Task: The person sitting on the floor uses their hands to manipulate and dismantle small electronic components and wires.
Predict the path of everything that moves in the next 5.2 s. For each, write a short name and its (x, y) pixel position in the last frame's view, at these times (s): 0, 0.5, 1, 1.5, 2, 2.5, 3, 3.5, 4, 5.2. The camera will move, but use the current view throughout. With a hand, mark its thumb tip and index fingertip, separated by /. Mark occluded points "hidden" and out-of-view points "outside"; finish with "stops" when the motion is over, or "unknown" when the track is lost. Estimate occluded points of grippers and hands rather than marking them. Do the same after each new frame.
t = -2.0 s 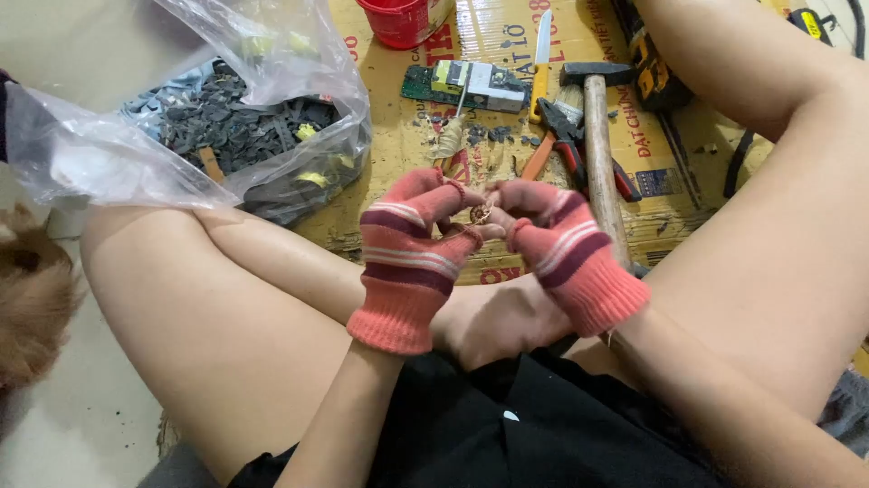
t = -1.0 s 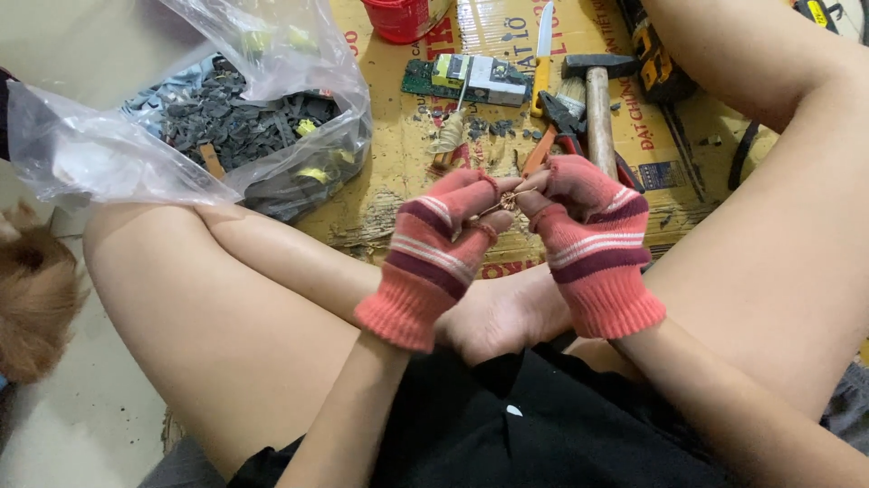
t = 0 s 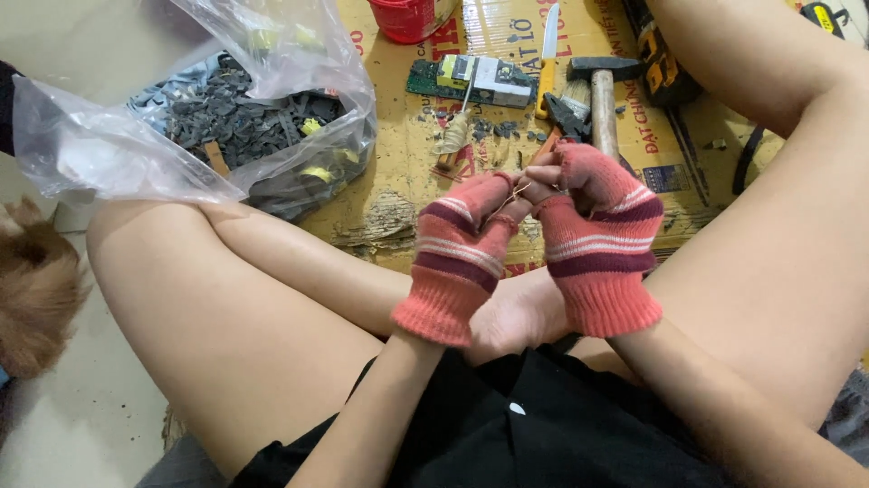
small copper wire coil: (517, 191) (515, 195) (494, 194) (470, 203) (476, 205) hidden hidden hidden hidden (461, 219)
left hand: (526, 202)/(524, 182) (515, 211)/(509, 202) (509, 201)/(486, 192) (481, 210)/(472, 193) (480, 223)/(489, 212) (487, 223)/(498, 209) (507, 221)/(531, 210) (521, 222)/(538, 208) (516, 230)/(527, 223) (464, 219)/(469, 227)
right hand: (531, 171)/(550, 198) (527, 179)/(567, 190) (502, 177)/(515, 169) (527, 162)/(475, 207) (482, 194)/(467, 246) (587, 102)/(483, 139) (590, 99)/(589, 189) (520, 150)/(502, 189) (474, 211)/(495, 242) (482, 231)/(462, 221)

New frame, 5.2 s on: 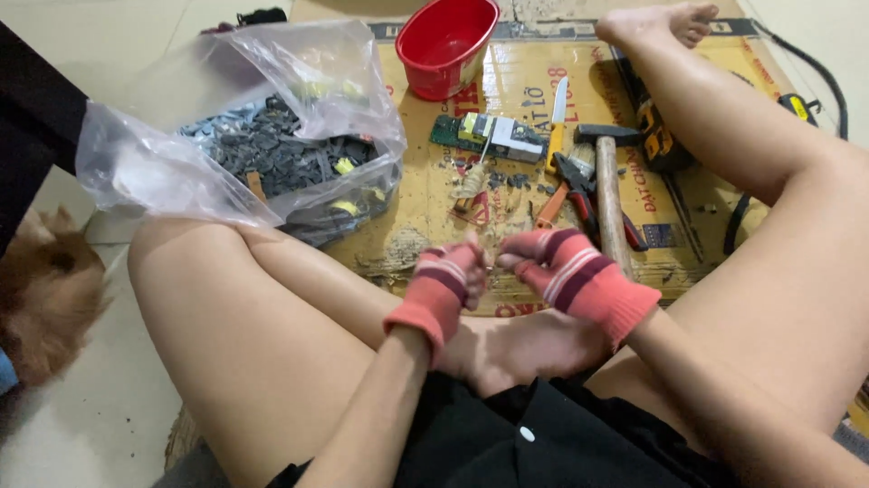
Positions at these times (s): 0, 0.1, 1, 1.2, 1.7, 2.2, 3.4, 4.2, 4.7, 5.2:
small copper wire coil: (483, 252) (473, 244) (472, 230) (475, 234) (488, 239) (494, 241) (491, 239) (491, 243) (483, 238) (497, 241)
left hand: (486, 252)/(490, 260) (478, 243)/(485, 255) (463, 230)/(479, 224) (468, 230)/(483, 223) (490, 242)/(491, 232) (500, 246)/(495, 228) (500, 249)/(497, 229) (498, 255)/(496, 236) (476, 239)/(482, 236) (480, 230)/(475, 239)
right hand: (505, 264)/(486, 254) (513, 255)/(501, 249) (492, 240)/(496, 246) (493, 239)/(494, 244) (504, 246)/(499, 250) (501, 248)/(510, 257) (504, 244)/(504, 245) (501, 245)/(504, 241) (498, 238)/(500, 238) (512, 240)/(513, 236)

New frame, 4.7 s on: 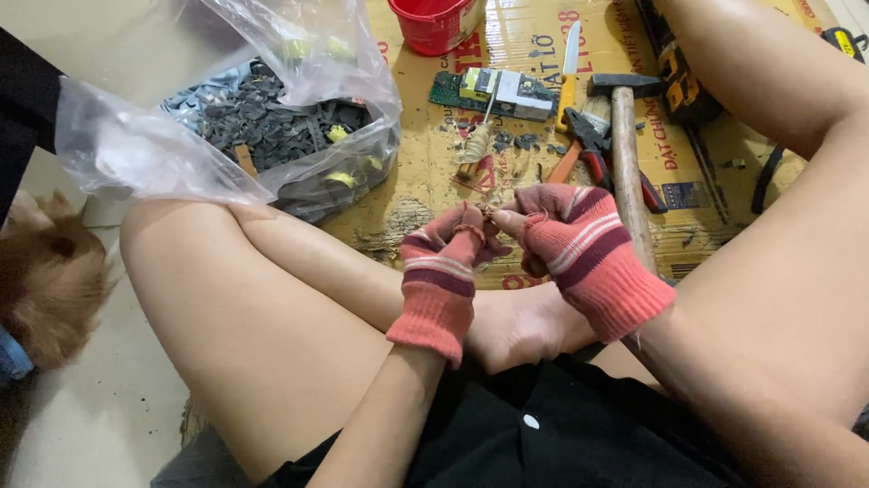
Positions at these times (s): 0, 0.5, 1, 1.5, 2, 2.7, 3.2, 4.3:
small copper wire coil: (487, 213) (502, 216) (521, 214) (528, 215) (526, 219) (525, 225) (528, 222) (514, 244)
left hand: (481, 215)/(487, 211) (484, 204)/(480, 214) (509, 231)/(505, 228) (518, 229)/(513, 229) (509, 231)/(504, 236) (508, 231)/(509, 230) (519, 229)/(522, 218) (503, 248)/(501, 247)
right hand: (502, 213)/(505, 212) (518, 214)/(519, 210) (517, 205)/(504, 211) (525, 215)/(523, 207) (507, 234)/(522, 206) (505, 235)/(516, 206) (515, 230)/(528, 206) (512, 251)/(519, 243)

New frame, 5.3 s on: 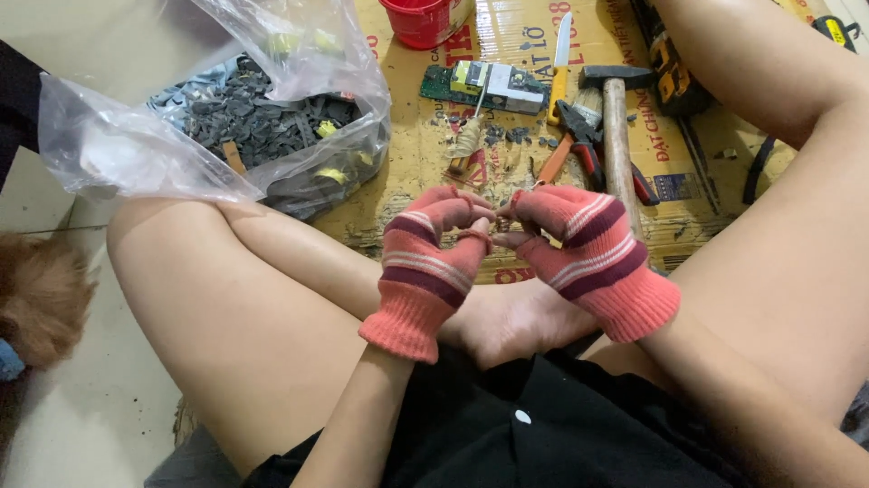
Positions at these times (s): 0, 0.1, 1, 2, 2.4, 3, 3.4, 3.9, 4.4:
small copper wire coil: (493, 225) (499, 225) (513, 218) (499, 210) (493, 203) (494, 208) (483, 205) (480, 195) (495, 208)
left hand: (486, 224)/(495, 221) (491, 227)/(500, 221) (500, 224)/(501, 220) (494, 211)/(493, 191) (504, 216)/(505, 193) (510, 218)/(516, 193) (503, 215)/(494, 190) (481, 195)/(485, 171) (497, 211)/(497, 180)
right hand: (494, 227)/(511, 221) (495, 226)/(519, 226) (510, 229)/(526, 216) (508, 213)/(512, 204) (511, 212)/(519, 216) (506, 220)/(512, 211) (501, 221)/(496, 208) (490, 222)/(477, 210) (507, 209)/(505, 202)

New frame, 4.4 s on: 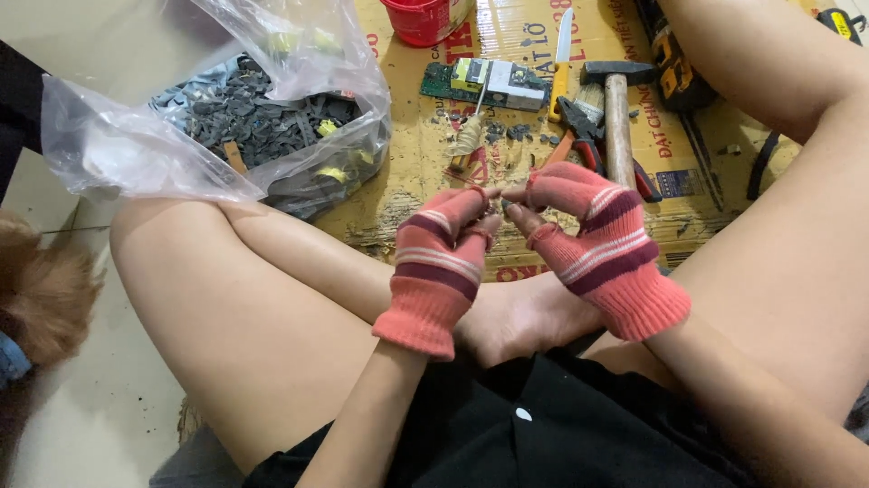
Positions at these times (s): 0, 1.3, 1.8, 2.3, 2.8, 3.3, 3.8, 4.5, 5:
small copper wire coil: (493, 205) (492, 225) (501, 216) (510, 207) (489, 208) (489, 213) (494, 217) (492, 213) (508, 196)
left hand: (496, 208)/(496, 177) (502, 237)/(501, 226) (497, 199)/(466, 153) (514, 238)/(490, 212) (493, 217)/(488, 199) (490, 217)/(489, 201) (496, 227)/(496, 225) (501, 215)/(491, 198) (505, 208)/(496, 193)
right hand: (505, 206)/(502, 199) (528, 224)/(504, 235) (509, 215)/(509, 212) (521, 201)/(518, 199) (495, 210)/(491, 207) (498, 221)/(511, 228) (513, 231)/(515, 224) (505, 213)/(506, 222) (509, 195)/(511, 200)

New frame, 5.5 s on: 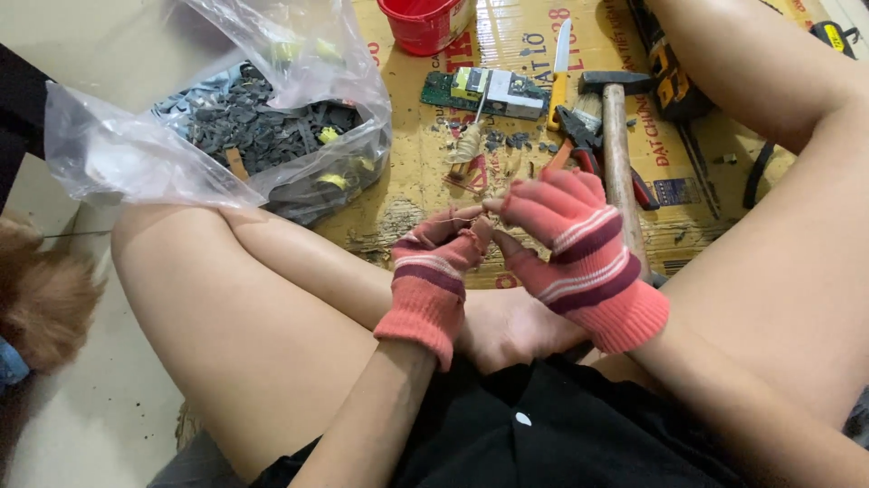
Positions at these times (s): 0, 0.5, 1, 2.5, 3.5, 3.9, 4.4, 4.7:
small copper wire coil: (485, 217) (488, 228) (491, 223) (451, 221) (481, 227) (474, 236) (486, 228) (496, 238)
left hand: (489, 222)/(483, 212) (492, 225)/(488, 216) (487, 218)/(480, 208) (474, 231)/(454, 214) (493, 229)/(478, 209) (496, 252)/(474, 224) (494, 235)/(498, 227) (518, 257)/(511, 238)
right hand: (492, 234)/(494, 218) (494, 223)/(510, 242) (500, 218)/(496, 227) (483, 233)/(495, 232) (490, 238)/(487, 226) (487, 230)/(479, 217) (495, 216)/(475, 217) (506, 200)/(514, 235)

